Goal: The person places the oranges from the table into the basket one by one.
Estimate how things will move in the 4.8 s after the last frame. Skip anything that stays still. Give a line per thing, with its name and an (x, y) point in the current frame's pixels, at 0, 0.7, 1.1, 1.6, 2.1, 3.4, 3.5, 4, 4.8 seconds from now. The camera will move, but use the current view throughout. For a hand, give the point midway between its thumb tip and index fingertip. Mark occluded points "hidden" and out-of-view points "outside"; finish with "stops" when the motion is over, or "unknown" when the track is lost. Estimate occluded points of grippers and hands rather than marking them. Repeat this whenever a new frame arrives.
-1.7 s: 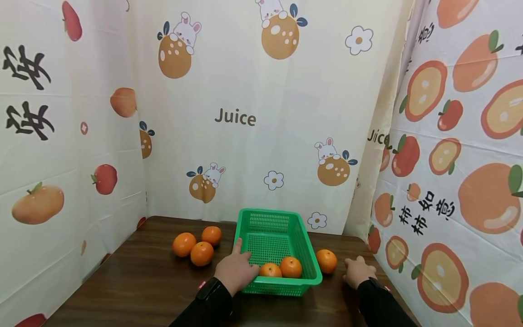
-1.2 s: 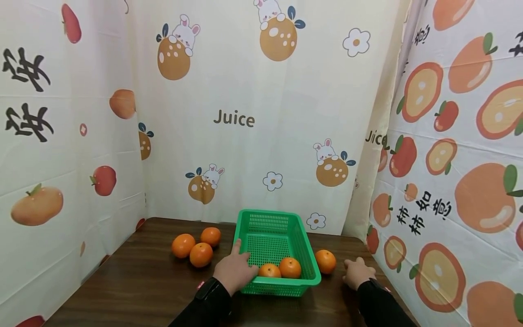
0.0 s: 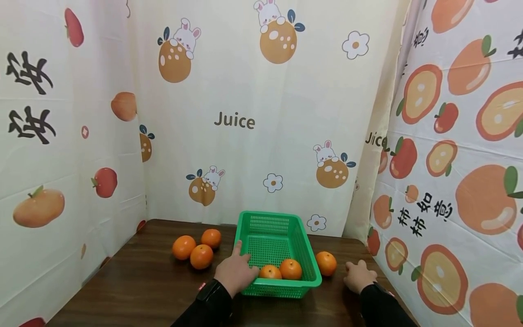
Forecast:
orange: hidden hidden (354, 271) (354, 270) (353, 268) (350, 261) (349, 260) (347, 258) (343, 256)
right hand: (348, 277) (348, 275) (348, 275) (348, 272) (347, 267) (341, 262) (341, 261) (339, 258) (336, 254)

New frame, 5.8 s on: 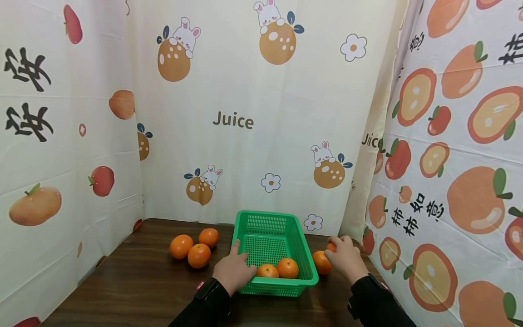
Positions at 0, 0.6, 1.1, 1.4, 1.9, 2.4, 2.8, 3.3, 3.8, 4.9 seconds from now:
orange: (336, 251) (333, 249) (331, 248) (330, 248) (328, 247) (325, 246) (323, 247) (318, 247) (315, 248) (306, 248)
right hand: (329, 248) (327, 247) (325, 245) (324, 245) (322, 245) (319, 244) (317, 244) (312, 245) (308, 245) (298, 247)

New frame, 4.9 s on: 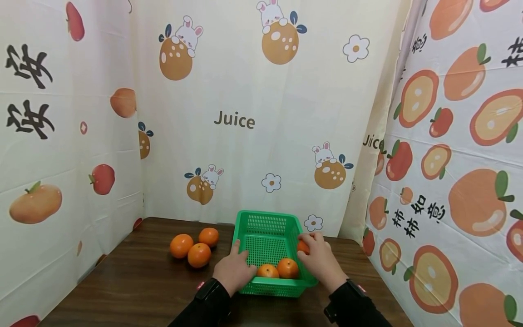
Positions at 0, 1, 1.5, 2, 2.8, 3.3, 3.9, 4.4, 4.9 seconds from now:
orange: (306, 249) (292, 252) (286, 254) (280, 255) (272, 259) (268, 258) (261, 259) (259, 258) (256, 260)
left hand: (250, 262) (248, 259) (249, 258) (248, 258) (248, 258) (248, 257) (244, 256) (242, 255) (241, 252)
right hand: (299, 247) (284, 251) (278, 253) (272, 255) (265, 260) (260, 257) (253, 259) (252, 258) (248, 262)

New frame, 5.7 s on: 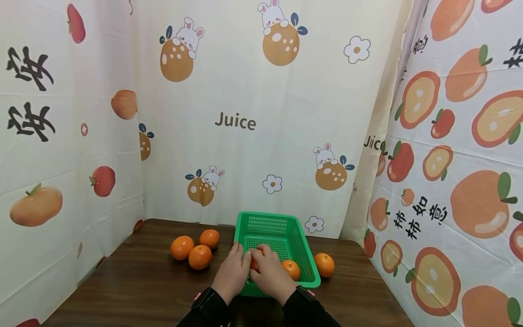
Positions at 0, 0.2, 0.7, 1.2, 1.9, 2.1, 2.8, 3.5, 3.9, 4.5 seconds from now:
left hand: (246, 249) (246, 249) (244, 248) (242, 248) (244, 250) (244, 249) (245, 250) (246, 250) (248, 253) (251, 259)

